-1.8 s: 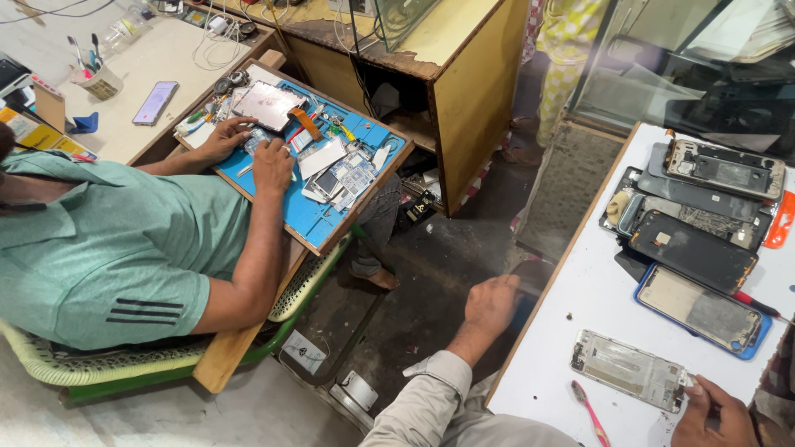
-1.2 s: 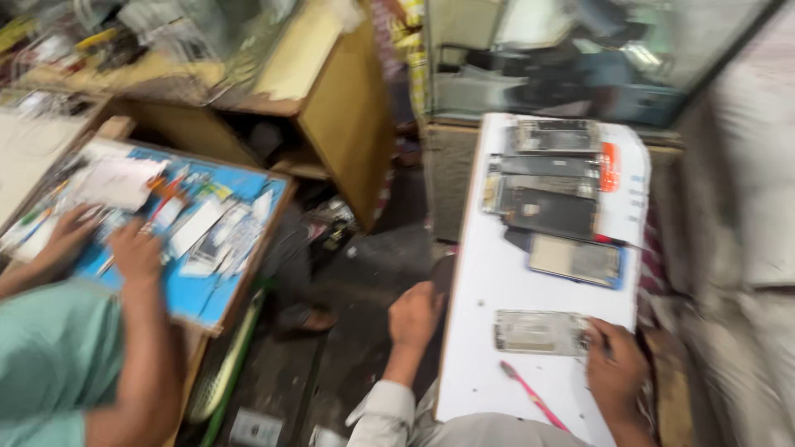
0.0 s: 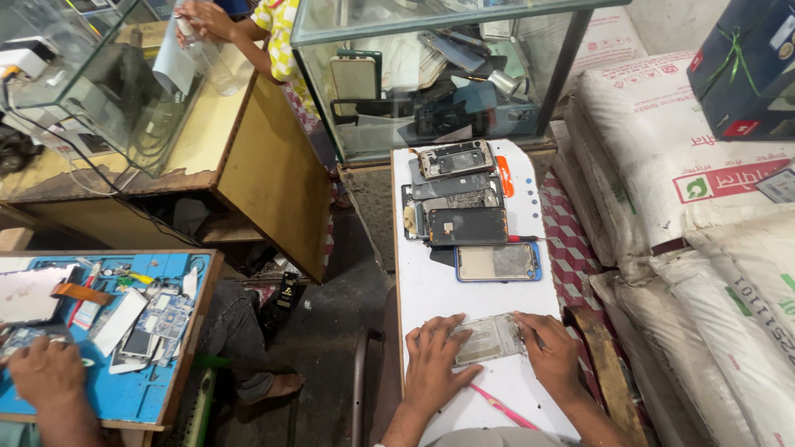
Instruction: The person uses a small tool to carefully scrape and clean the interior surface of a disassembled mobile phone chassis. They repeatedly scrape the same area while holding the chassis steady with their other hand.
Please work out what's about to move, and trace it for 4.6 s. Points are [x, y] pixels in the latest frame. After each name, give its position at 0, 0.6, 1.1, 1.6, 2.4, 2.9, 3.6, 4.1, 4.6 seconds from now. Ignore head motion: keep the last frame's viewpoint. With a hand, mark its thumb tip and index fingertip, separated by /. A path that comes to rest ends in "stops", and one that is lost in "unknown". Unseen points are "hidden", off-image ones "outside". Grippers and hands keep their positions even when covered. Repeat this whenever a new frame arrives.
small thin metal scraping tool: [522, 334] [523, 332] [528, 330] [534, 336] [517, 315] [515, 316] [519, 313] [511, 311] [512, 313]
left hand: [480, 374]/[468, 332] [475, 375]/[473, 337] [467, 364]/[457, 313] [467, 362]/[453, 312] [466, 357]/[463, 329] [467, 356]/[466, 330] stops

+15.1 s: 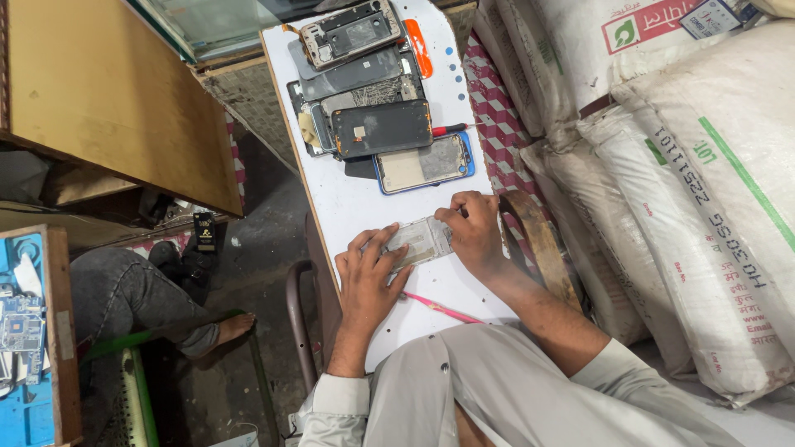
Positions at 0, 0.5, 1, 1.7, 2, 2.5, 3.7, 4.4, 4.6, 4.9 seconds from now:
small thin metal scraping tool: [442, 219] [442, 220] [487, 222] [470, 223] [469, 220] [472, 233] [468, 238] stops
left hand: [411, 272]/[405, 250] [411, 272]/[405, 251] [412, 274]/[400, 243] [415, 273]/[393, 230] [414, 273]/[395, 232] [415, 272]/[402, 242] stops
right hand: [455, 220]/[437, 217] [458, 220]/[441, 217] [493, 219]/[487, 217] [477, 222]/[469, 216] [471, 222]/[466, 215] [472, 235]/[468, 227] [464, 236]/[462, 233] stops

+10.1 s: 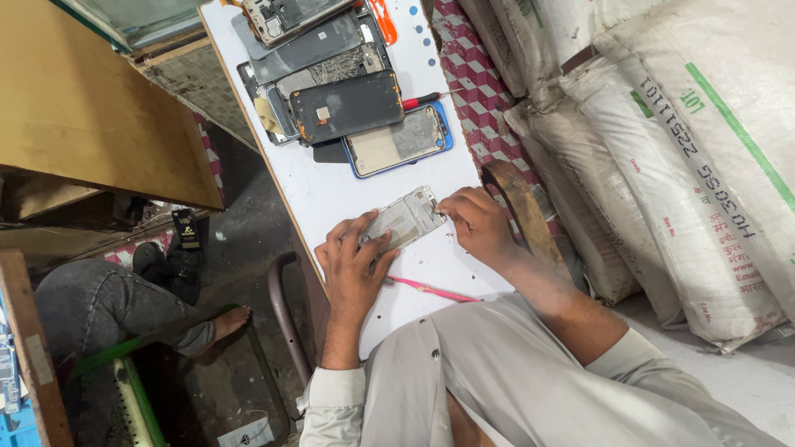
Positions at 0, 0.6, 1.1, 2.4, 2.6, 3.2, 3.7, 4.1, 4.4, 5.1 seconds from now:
left hand: [399, 257]/[389, 239] [399, 257]/[390, 240] [399, 257]/[390, 242] [398, 257]/[390, 242] [399, 256]/[391, 241] [399, 257]/[390, 242] [399, 257]/[390, 242] [399, 257]/[390, 242] [400, 256]/[391, 241] [400, 257]/[385, 223]

